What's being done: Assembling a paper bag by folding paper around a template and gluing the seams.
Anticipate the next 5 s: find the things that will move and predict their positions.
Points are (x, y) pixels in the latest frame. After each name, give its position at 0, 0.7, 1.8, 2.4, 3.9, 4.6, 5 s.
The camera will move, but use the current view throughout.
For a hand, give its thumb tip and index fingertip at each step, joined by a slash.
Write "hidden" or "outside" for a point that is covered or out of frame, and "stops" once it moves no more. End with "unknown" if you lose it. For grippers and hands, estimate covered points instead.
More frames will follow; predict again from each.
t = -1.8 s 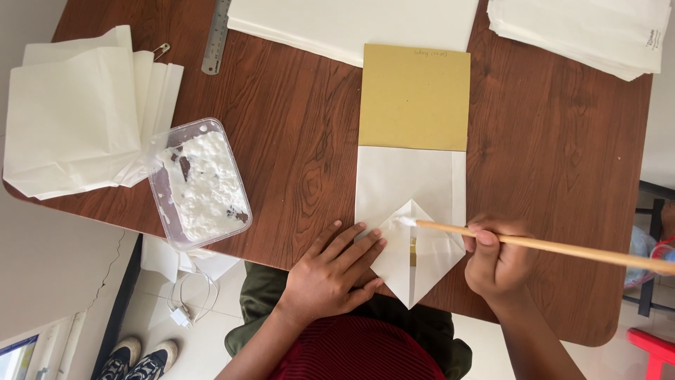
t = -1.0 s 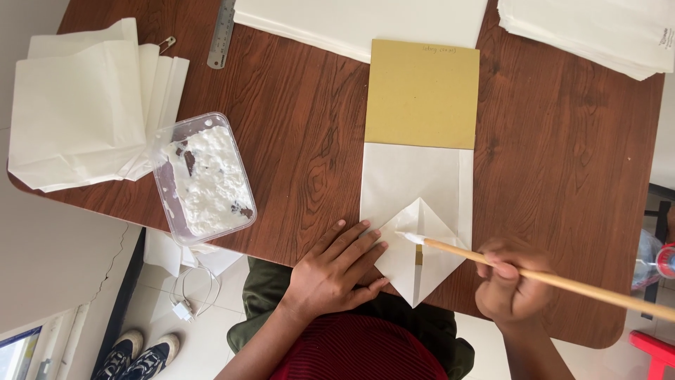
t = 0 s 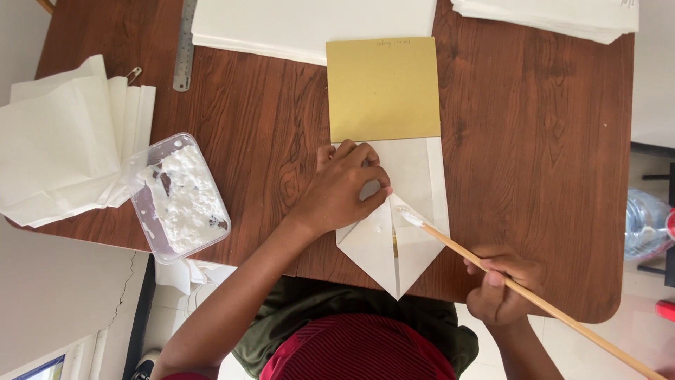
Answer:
wooden glue brush: (533, 298) (532, 307) (525, 283) (529, 270) (562, 295) (242, 137) (160, 164)
white paper bag: (392, 209) (390, 208) (390, 208) (393, 208) (392, 208) (355, 236) (355, 236)
left hand: (385, 191)/(382, 194) (382, 191)/(375, 195) (384, 189)/(375, 195) (385, 189)/(379, 193) (386, 185)/(383, 184) (274, 348)/(270, 348) (258, 340)/(261, 338)
right hand: (490, 266)/(485, 259) (478, 261)/(484, 261) (495, 270)/(487, 266) (488, 256)/(483, 255) (551, 291)/(559, 271) (216, 157)/(221, 164) (157, 188)/(162, 170)

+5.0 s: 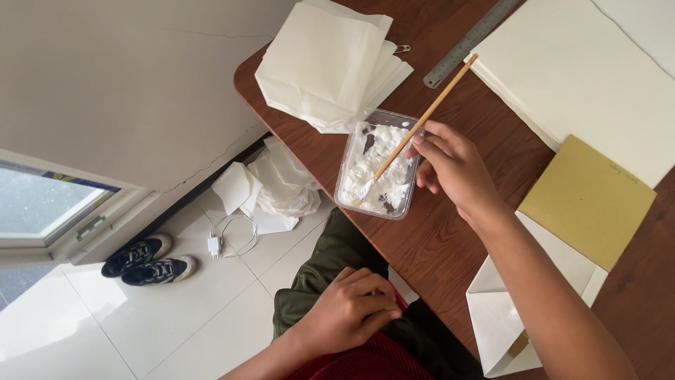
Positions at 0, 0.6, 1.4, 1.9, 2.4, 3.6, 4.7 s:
wooden glue brush: (420, 123) (440, 131) stops
white paper bag: (527, 296) (558, 311) (546, 305) (559, 306) (551, 305) (542, 306) (533, 303)
left hand: (395, 314)/(395, 313) (530, 311)/(527, 299) (530, 301)/(531, 302) (532, 299)/(537, 303) (529, 299)/(532, 301) (516, 295)/(521, 299) (498, 365)/(534, 329)
right hand: (417, 142)/(412, 128) (591, 354)/(601, 346) (565, 340)/(568, 336) (586, 328)/(590, 314) (561, 343)/(557, 344) (531, 369)/(532, 348) (519, 369)/(542, 341)

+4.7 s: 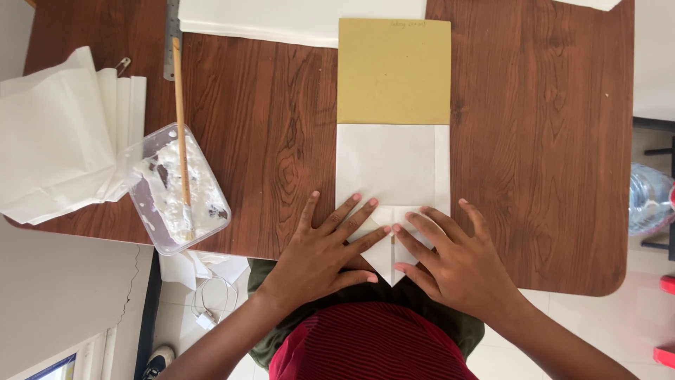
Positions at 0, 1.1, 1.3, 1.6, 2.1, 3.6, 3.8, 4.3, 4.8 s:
wooden glue brush: (181, 137) (181, 137) (181, 137) (179, 142) (177, 134) (521, 328) (520, 333) (547, 294) (526, 334)
white paper bag: (392, 195) (403, 178) stops
left hand: (377, 282)/(387, 226) (367, 274)/(362, 223) (371, 271)/(366, 219) (371, 268)/(368, 221) (363, 268)/(359, 220) (381, 219)/(380, 183) stops
right hand: (399, 268)/(400, 230) (365, 188)/(354, 168) (220, 126)/(217, 137) (142, 114)/(153, 129) (145, 152)/(156, 157) (520, 340)/(503, 316) (526, 346)/(508, 327) (610, 318)/(604, 299) (536, 353)/(522, 328)

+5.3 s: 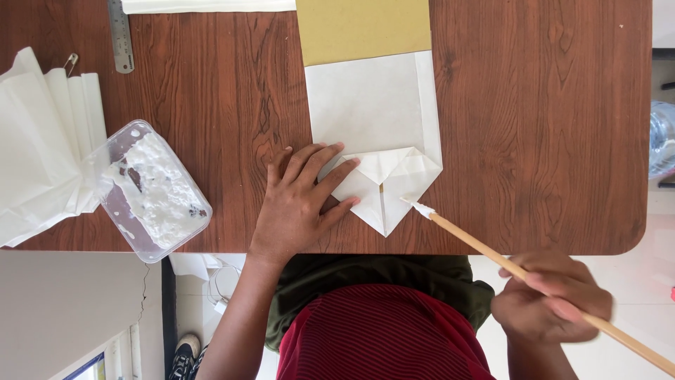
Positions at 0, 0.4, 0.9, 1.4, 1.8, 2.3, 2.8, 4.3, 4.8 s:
wooden glue brush: (538, 283) (542, 290) (510, 299) (518, 298) (511, 288) (482, 252) (338, 99) (151, 107) (151, 107)
white paper bag: (376, 136) (376, 136) (376, 136) (376, 136) (376, 136) (376, 136) (376, 136) (371, 147) (373, 156)
left hand: (359, 200)/(352, 161) (359, 199)/(352, 160) (359, 199)/(353, 159) (353, 192)/(355, 159) (355, 194)/(354, 160) (346, 198)/(344, 162) (335, 201)/(327, 164) (360, 229)/(365, 205) (364, 228)/(365, 218)
right hand: (555, 299)/(552, 275) (546, 300)/(530, 268) (517, 312)/(494, 292) (551, 323)/(519, 293) (530, 311)/(505, 284) (526, 290)/(510, 279) (383, 79)/(366, 64) (421, 232)/(424, 202) (414, 229)/(422, 197)

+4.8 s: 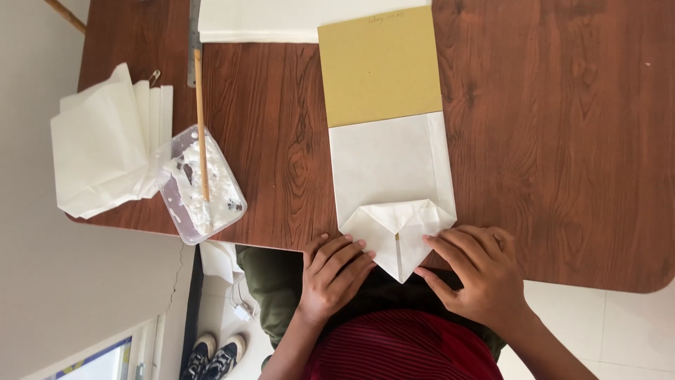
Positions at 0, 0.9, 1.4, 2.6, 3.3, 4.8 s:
left hand: (371, 261)/(371, 253) (374, 264)/(367, 255) (374, 263)/(371, 260) (385, 250)/(376, 237) (392, 249)/(386, 243) (381, 231)/(373, 211)
right hand: (419, 268)/(428, 239) (418, 261)/(418, 251) (412, 260)/(415, 252) (403, 252)/(409, 246) (404, 249)/(408, 244) (409, 250)/(417, 229)

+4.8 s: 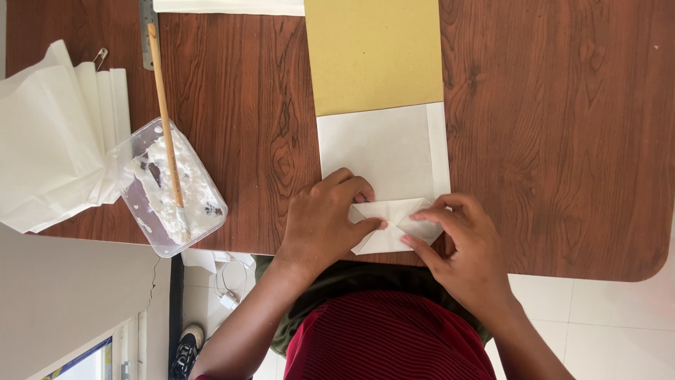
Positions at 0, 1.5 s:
left hand: (376, 222)/(366, 201) (365, 243)/(366, 202)
right hand: (406, 241)/(415, 218) (398, 228)/(390, 216)

